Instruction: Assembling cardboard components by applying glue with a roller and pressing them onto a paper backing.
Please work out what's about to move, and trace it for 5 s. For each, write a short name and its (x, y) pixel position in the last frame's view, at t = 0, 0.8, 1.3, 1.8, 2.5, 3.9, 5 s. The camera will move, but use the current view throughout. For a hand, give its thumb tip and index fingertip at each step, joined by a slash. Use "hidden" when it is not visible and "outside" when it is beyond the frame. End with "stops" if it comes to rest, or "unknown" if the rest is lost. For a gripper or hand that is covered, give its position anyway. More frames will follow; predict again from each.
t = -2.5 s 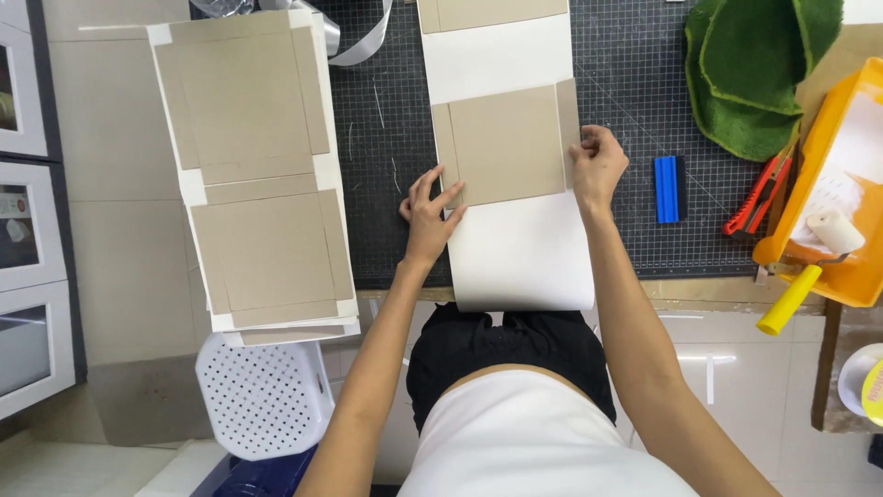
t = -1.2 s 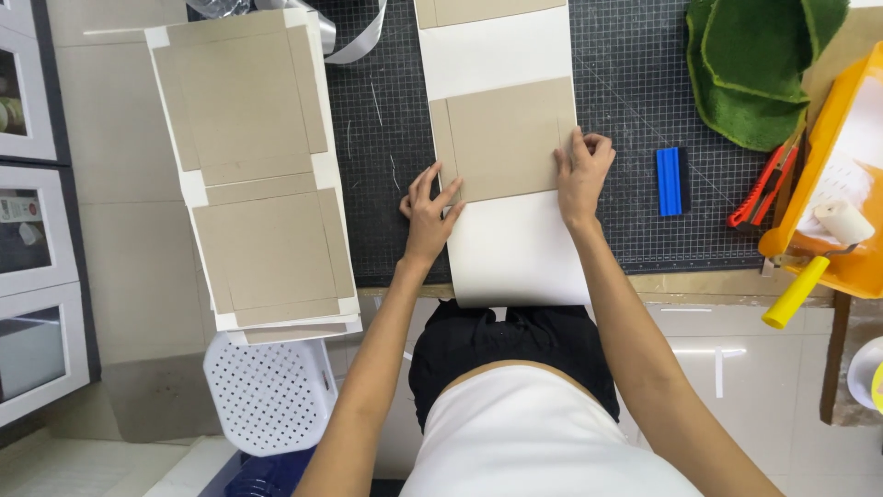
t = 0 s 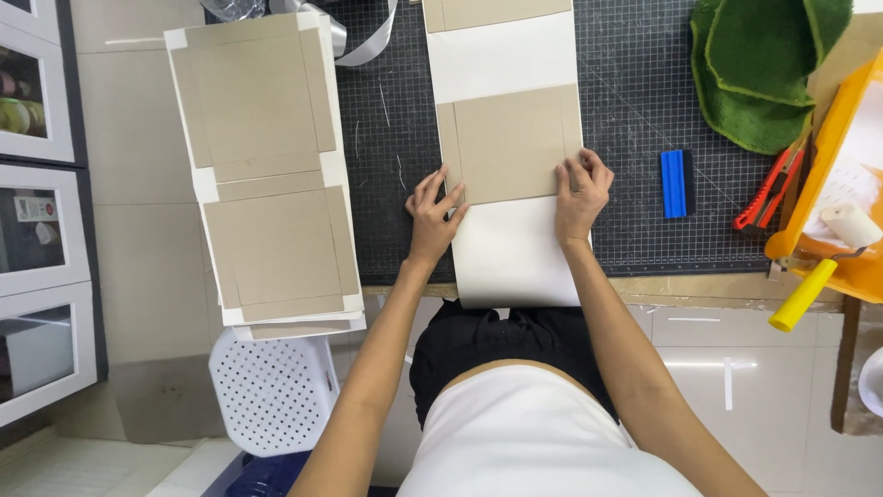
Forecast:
yellow-handled glue roller: (828, 264) (828, 264) (828, 264) (828, 264) (828, 264) (855, 235) outside
left hand: (467, 205)/(464, 186) (466, 201)/(463, 177) (466, 199)/(463, 174) (464, 198)/(463, 174) (512, 171)/(506, 150) (812, 252)/(815, 256) (805, 263)/(815, 260)
right hand: (560, 164)/(566, 159) (552, 167)/(562, 157) (552, 167)/(559, 158) (551, 168)/(557, 160) (809, 264)/(848, 250) (858, 257)/(866, 241) outside

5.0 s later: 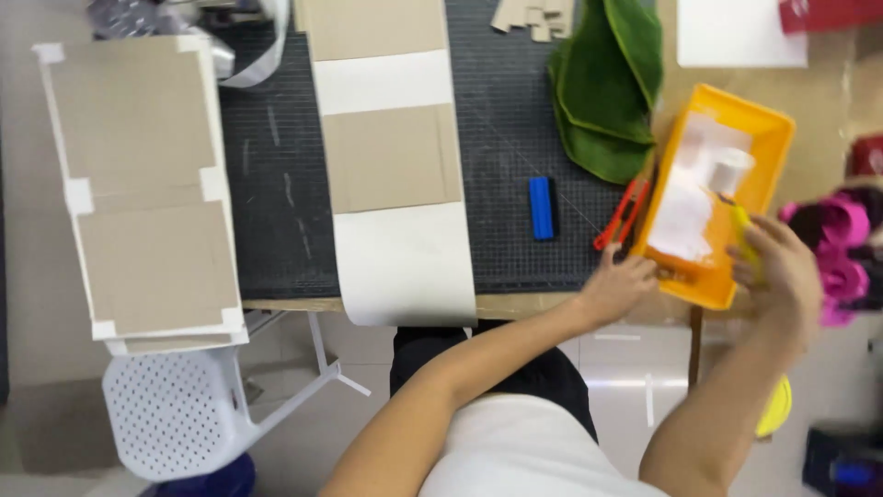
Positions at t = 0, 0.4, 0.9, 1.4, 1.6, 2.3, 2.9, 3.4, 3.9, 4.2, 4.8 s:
yellow-handled glue roller: (737, 210) (643, 186) (454, 147) (456, 154) (438, 141) (422, 128) (358, 117) (393, 103) (431, 104) (453, 104) (443, 161)
left hand: (641, 287)/(650, 284) (401, 227)/(392, 205) (400, 223)/(367, 205) (433, 211)/(374, 196) (441, 201)/(370, 196) (438, 192)/(381, 194) (436, 194)/(374, 197) (435, 195)/(377, 197) (434, 197)/(374, 195) (428, 198)/(371, 197) (370, 192)/(351, 199)
right hand: (747, 229)/(751, 217) (603, 231)/(613, 218) (431, 180)/(437, 169) (439, 186)/(447, 172) (443, 179)/(436, 143) (441, 134)/(421, 133) (376, 115)/(356, 119) (409, 97)/(391, 103) (451, 105)/(424, 106) (468, 109)/(447, 102) (434, 180)/(437, 162)

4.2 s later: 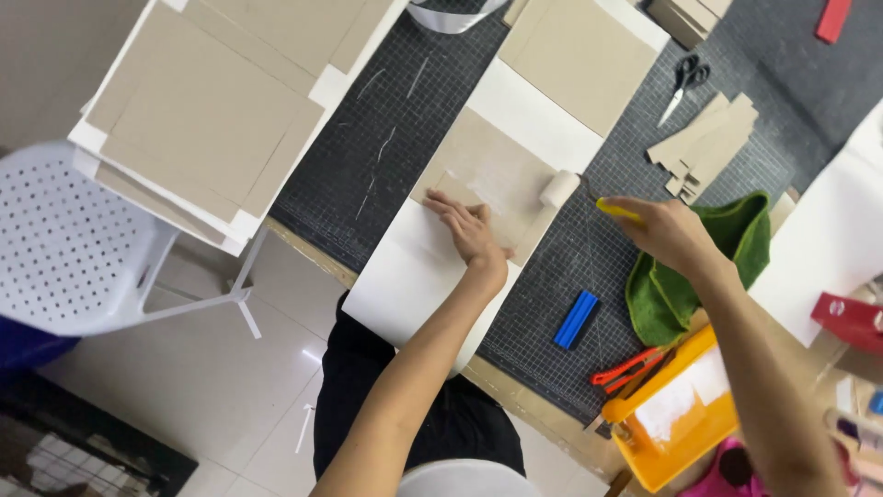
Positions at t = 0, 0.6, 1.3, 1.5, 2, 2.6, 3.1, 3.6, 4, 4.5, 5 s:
yellow-handled glue roller: (597, 203) (540, 230) (554, 221) (523, 260) (516, 266) (549, 207) (513, 221) (467, 240) (464, 174) (447, 171) (440, 166)
left hand: (507, 254)/(462, 216) (475, 219)/(454, 211) (489, 232)/(456, 215) (478, 240)/(454, 207) (427, 234)/(437, 212) (421, 239)/(438, 215) (412, 244)/(435, 217) (408, 242)/(425, 221) (405, 248)/(424, 218) (408, 246)/(426, 225) (374, 151)/(394, 149)
right hand: (614, 223)/(599, 201) (530, 247)/(540, 233) (552, 238)/(559, 224) (514, 284)/(522, 265) (506, 286)/(518, 273) (540, 224)/(550, 212) (501, 238)/(508, 226) (461, 255)/(466, 247) (454, 192)/(461, 179) (412, 194)/(439, 173) (426, 180)/(436, 167)

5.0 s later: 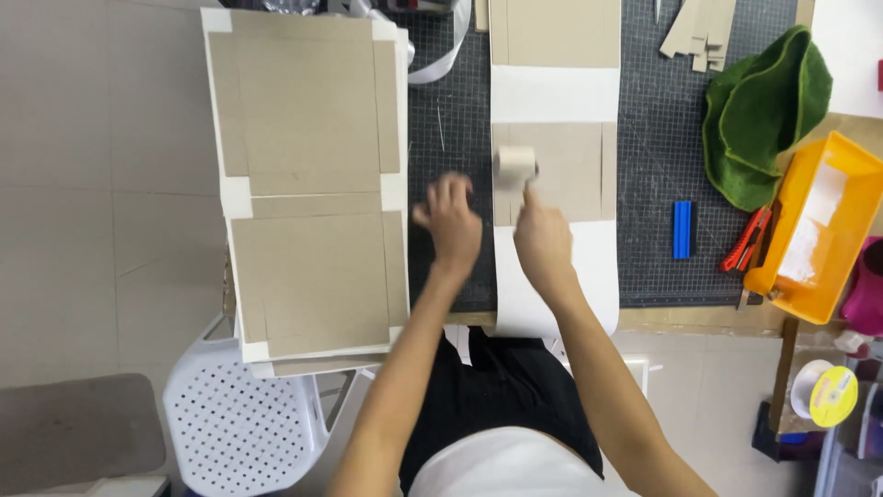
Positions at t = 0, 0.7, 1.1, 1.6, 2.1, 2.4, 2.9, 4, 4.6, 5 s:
yellow-handled glue roller: (527, 189) (525, 218) (528, 247) (626, 209) (571, 205) (628, 201) (572, 185) (623, 144) (555, 125) (669, 120)
left hand: (455, 208)/(471, 196) (513, 146)/(514, 151) (510, 160)/(515, 152) (509, 156)/(517, 155) (514, 148)/(517, 154) (511, 149)/(516, 159) (515, 143)/(516, 148) (519, 236)/(525, 218) stops
right hand: (526, 208)/(522, 191) (528, 253)/(526, 209) (535, 291)/(532, 251) (654, 223)/(630, 208) (600, 219)/(573, 205) (653, 213)/(628, 200) (596, 193)/(572, 182) (650, 153)/(626, 141) (582, 130)/(558, 120) (692, 144)/(678, 118)

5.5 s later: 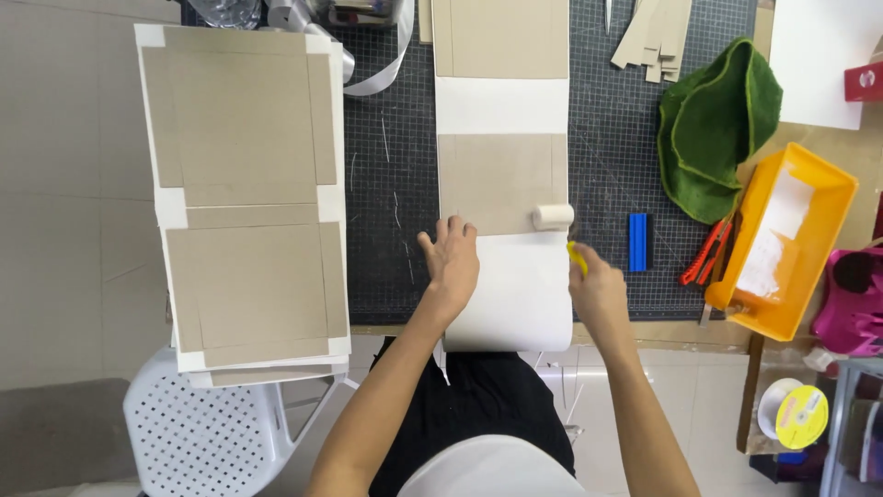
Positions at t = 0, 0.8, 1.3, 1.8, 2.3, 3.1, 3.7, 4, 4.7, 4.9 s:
yellow-handled glue roller: (570, 244) (576, 190) (572, 210) (570, 243) (547, 241) (509, 231) (469, 172) (465, 171) (489, 229) (533, 219)
left hand: (462, 245)/(471, 232) (462, 247)/(470, 234) (461, 249)/(469, 234) (462, 247)/(469, 232) (459, 250)/(468, 233) (455, 256)/(466, 230) (439, 266)/(449, 229) (428, 257)/(436, 228) (466, 166)/(473, 169) (470, 169)/(473, 173)
right hand: (572, 269)/(572, 250) (578, 211)/(579, 198) (573, 235)/(573, 217) (573, 266)/(574, 247) (551, 265)/(548, 250) (512, 258)/(514, 240) (466, 194)/(468, 176) (462, 193)/(464, 176) (514, 245)/(496, 229) (564, 226)/(539, 219)

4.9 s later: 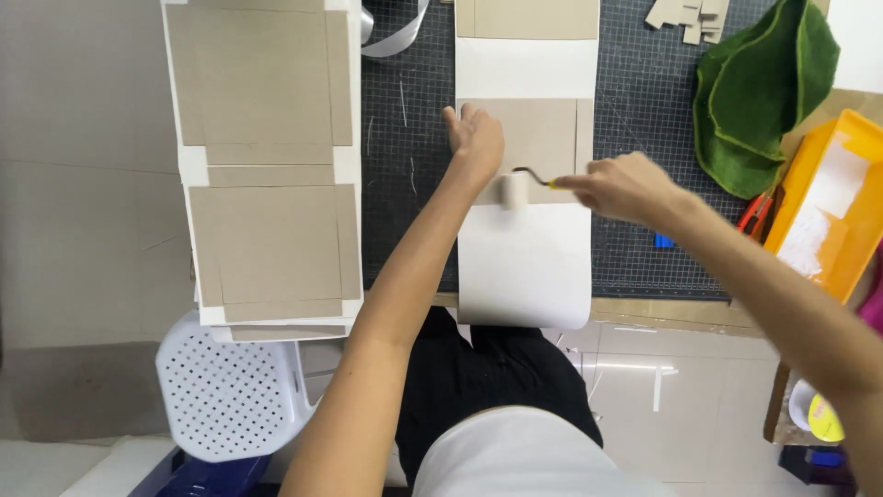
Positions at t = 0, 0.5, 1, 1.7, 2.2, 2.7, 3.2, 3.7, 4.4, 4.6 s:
yellow-handled glue roller: (550, 184) (842, 281) (807, 289) stops
narrow cardboard strip: (585, 148) (585, 148) (585, 148) (584, 149) (611, 141) (655, 147) (621, 184) (599, 157) (583, 147) (583, 148)
left hand: (488, 134)/(492, 139) (455, 162)/(488, 148) (549, 182)/(558, 177) (557, 176)/(563, 170) (566, 175)/(576, 167) (637, 203)/(633, 186) (571, 191)/(578, 185) (557, 157)/(574, 114) (561, 168)/(580, 117) (560, 167)/(580, 116)
right hand: (582, 191)/(557, 184) (845, 300)/(861, 290) (610, 161)/(605, 148) (598, 142)/(596, 142) (621, 142)/(611, 139) (650, 145)/(645, 145) (652, 195)/(648, 185) (591, 176)/(609, 152) (574, 164)/(590, 142) (576, 164)/(589, 143)

